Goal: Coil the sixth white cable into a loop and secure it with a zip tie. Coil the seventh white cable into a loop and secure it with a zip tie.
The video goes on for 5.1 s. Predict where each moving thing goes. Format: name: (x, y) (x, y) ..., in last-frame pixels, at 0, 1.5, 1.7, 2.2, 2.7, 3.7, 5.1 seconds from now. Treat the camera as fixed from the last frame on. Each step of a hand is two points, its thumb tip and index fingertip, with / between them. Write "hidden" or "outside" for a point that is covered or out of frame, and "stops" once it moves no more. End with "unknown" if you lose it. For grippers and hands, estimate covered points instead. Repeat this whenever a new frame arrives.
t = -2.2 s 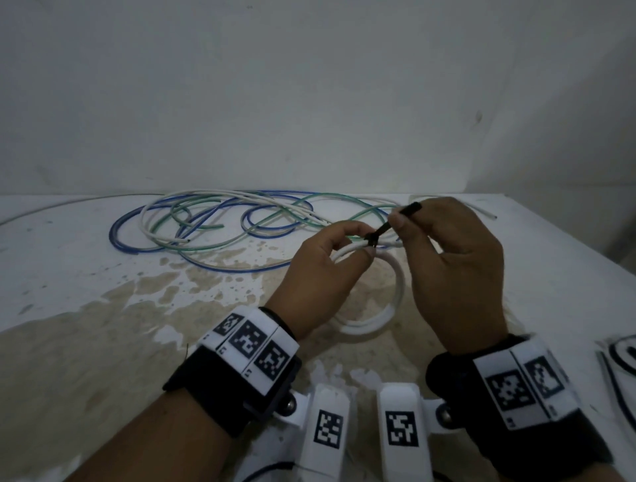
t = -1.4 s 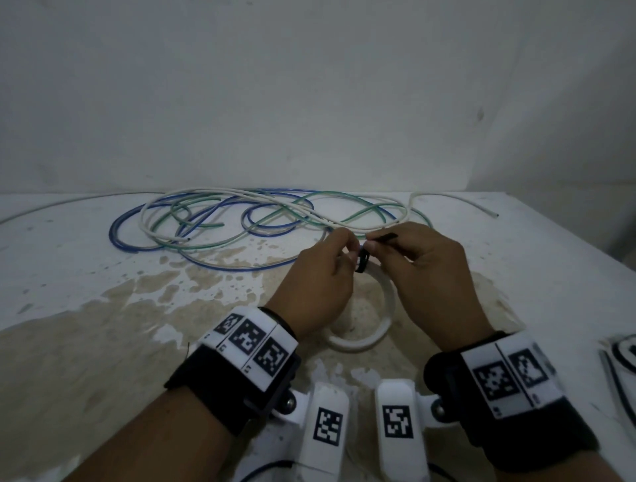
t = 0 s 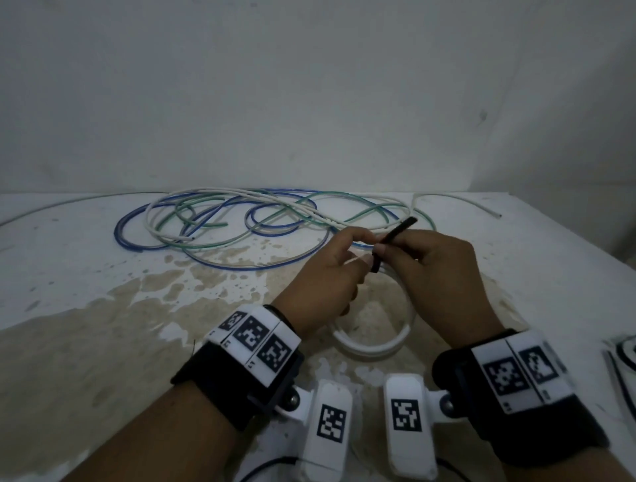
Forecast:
white cable coil: (383, 318) outside outside outside outside outside outside
black zip tie: (390, 237) (50, 218) outside outside outside outside outside
left hand: (371, 252)/(382, 246) outside outside outside outside outside outside
right hand: (380, 244)/(372, 244) (8, 261)/(3, 270) outside outside outside outside (267, 205)/(272, 226)

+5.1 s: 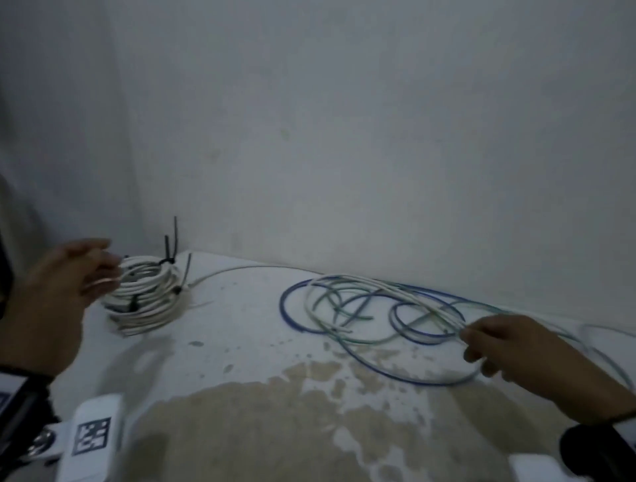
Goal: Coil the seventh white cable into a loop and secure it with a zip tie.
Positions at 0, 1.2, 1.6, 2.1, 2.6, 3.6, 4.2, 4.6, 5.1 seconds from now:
white cable: (373, 283) (416, 303) (423, 306) (483, 304) (489, 239) (466, 207) (385, 205) (322, 282) (315, 285)
left hand: (112, 272)/(119, 262) (473, 345)/(473, 336) (497, 345)/(492, 346) (419, 286)/(421, 281) (406, 193)/(407, 212) (495, 233)/(511, 272) (293, 111)/(334, 103) (241, 101)/(268, 113) (312, 244)/(330, 278)
right hand: (459, 332)/(462, 355) (549, 391)/(535, 404) (552, 381)/(567, 367) outside outside (541, 211)/(521, 219) (410, 309)/(409, 302) (407, 344)/(403, 322) (412, 317)/(420, 302)

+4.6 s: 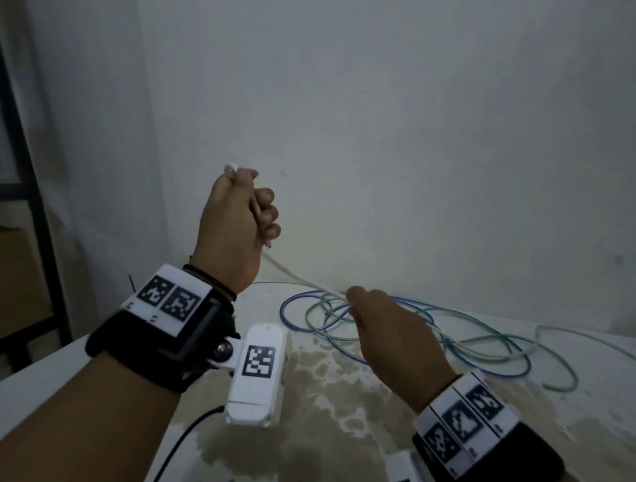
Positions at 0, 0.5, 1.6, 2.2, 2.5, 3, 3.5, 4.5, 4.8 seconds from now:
white cable: (303, 281) (296, 285) (262, 240) (296, 242) (239, 208) (234, 263) (294, 309) (325, 323) (325, 338)
left hand: (244, 172)/(257, 179) (286, 249)/(297, 269) (207, 190)/(218, 222) (231, 191)/(236, 225) (172, 177)/(178, 195) (203, 191)/(218, 211) (295, 274)/(301, 300) (302, 263)/(314, 284) (312, 272)/(314, 292)
right hand: (352, 315)/(348, 300) (339, 286)/(338, 276) (347, 298)/(347, 313) (366, 318)/(369, 319) (371, 336)/(364, 320) (373, 356)/(352, 347) (346, 289)/(343, 286) (330, 266)/(318, 280) (339, 274)/(335, 310)

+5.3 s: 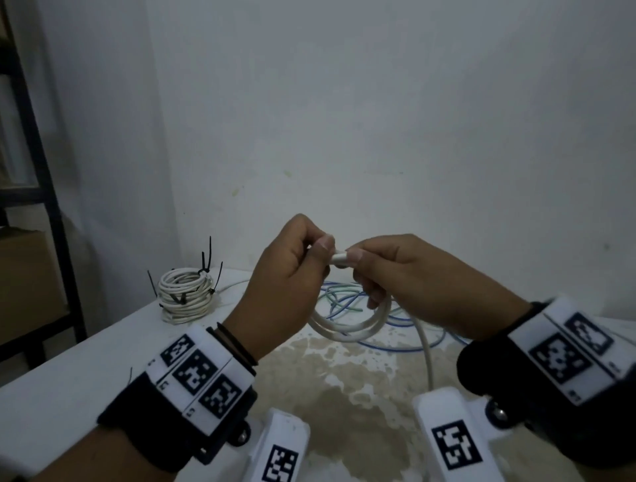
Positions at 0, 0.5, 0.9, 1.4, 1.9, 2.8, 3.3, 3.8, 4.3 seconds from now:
white cable: (351, 303) (414, 226) (438, 271) (461, 302) (431, 310) (430, 363) (433, 380) (420, 371) (421, 367)
left hand: (333, 235)/(329, 254) (420, 379)/(434, 320) (469, 404)/(481, 377) (433, 324)/(441, 324) (364, 281)/(373, 277) (403, 320)/(421, 326) (425, 342)/(434, 344) (407, 332)/(419, 324) (403, 328)/(412, 322)
right hand: (345, 247)/(360, 284) (444, 188)/(427, 200) (468, 250)/(453, 254) (489, 290)/(476, 289) (476, 292)/(460, 292) (428, 335)/(433, 351) (423, 339)/(428, 351) (421, 345)/(422, 358) (439, 331)/(425, 336)

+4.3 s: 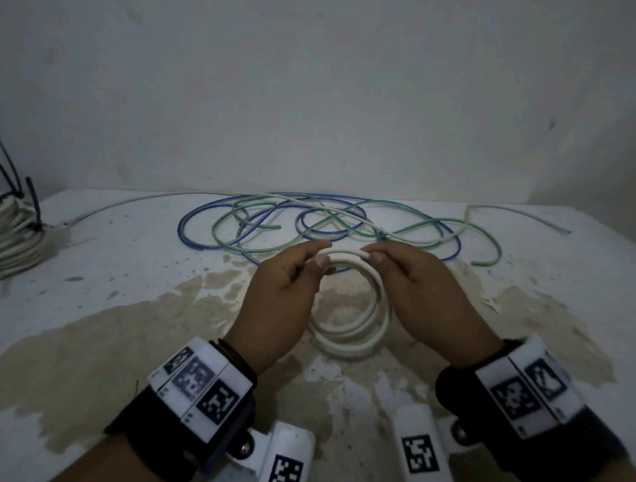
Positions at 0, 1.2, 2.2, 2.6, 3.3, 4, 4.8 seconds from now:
white cable: (347, 303) (420, 322) (518, 368) (500, 355) (429, 294) (428, 257) (407, 294)
black zip tie: hidden hidden hidden outside (482, 304) (424, 263) (400, 257)
left hand: (322, 254)/(335, 243) (398, 252)/(411, 273) (482, 306)/(505, 312) (464, 298)/(484, 301) (386, 256)/(395, 256) (400, 250)/(409, 264) (399, 253)/(413, 250)
right hand: (371, 250)/(353, 259) (427, 252)/(407, 256) outside outside (514, 292)/(512, 307) (424, 271)/(427, 271) (430, 261)/(404, 268)

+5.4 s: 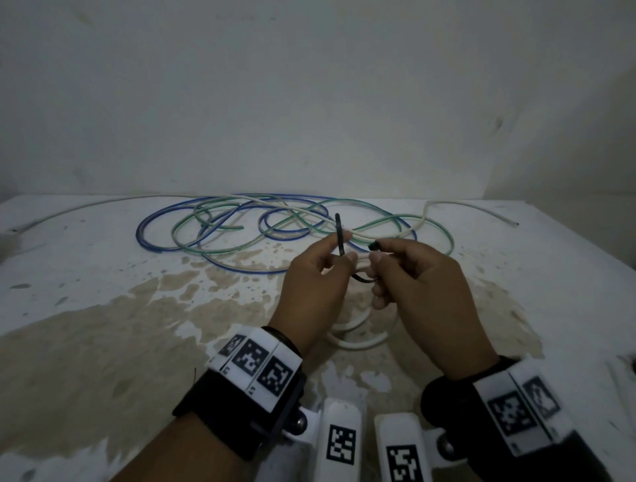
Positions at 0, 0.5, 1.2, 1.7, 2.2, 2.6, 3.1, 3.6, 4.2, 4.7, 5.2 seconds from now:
white cable: (360, 313) (373, 318) (380, 319) (387, 323) (386, 319) (386, 316) (382, 310) (397, 306) (382, 328) (375, 333) (373, 324)
black zip tie: (350, 264) (379, 263) (386, 275) (391, 269) (395, 259) (396, 254) (395, 248) (417, 238) (398, 247) (387, 247) (393, 245)
left hand: (351, 250)/(354, 233) (369, 259)/(379, 274) (370, 266)/(388, 263) (382, 268)/(392, 278) (382, 263)/(397, 269) (380, 265)/(397, 266) (388, 268)/(389, 247) (392, 268)/(400, 249) (376, 264)/(380, 286) (381, 271)/(380, 264) (366, 270)/(362, 274)
right hand: (375, 252)/(369, 247) (395, 241)/(387, 229) (387, 248)/(385, 254) (395, 244)/(396, 251) (393, 245)/(399, 261) (385, 252)/(389, 271) (391, 250)/(379, 260) (428, 227)/(422, 235) (391, 256)/(388, 263) (382, 257)/(380, 268) (391, 256)/(383, 260)

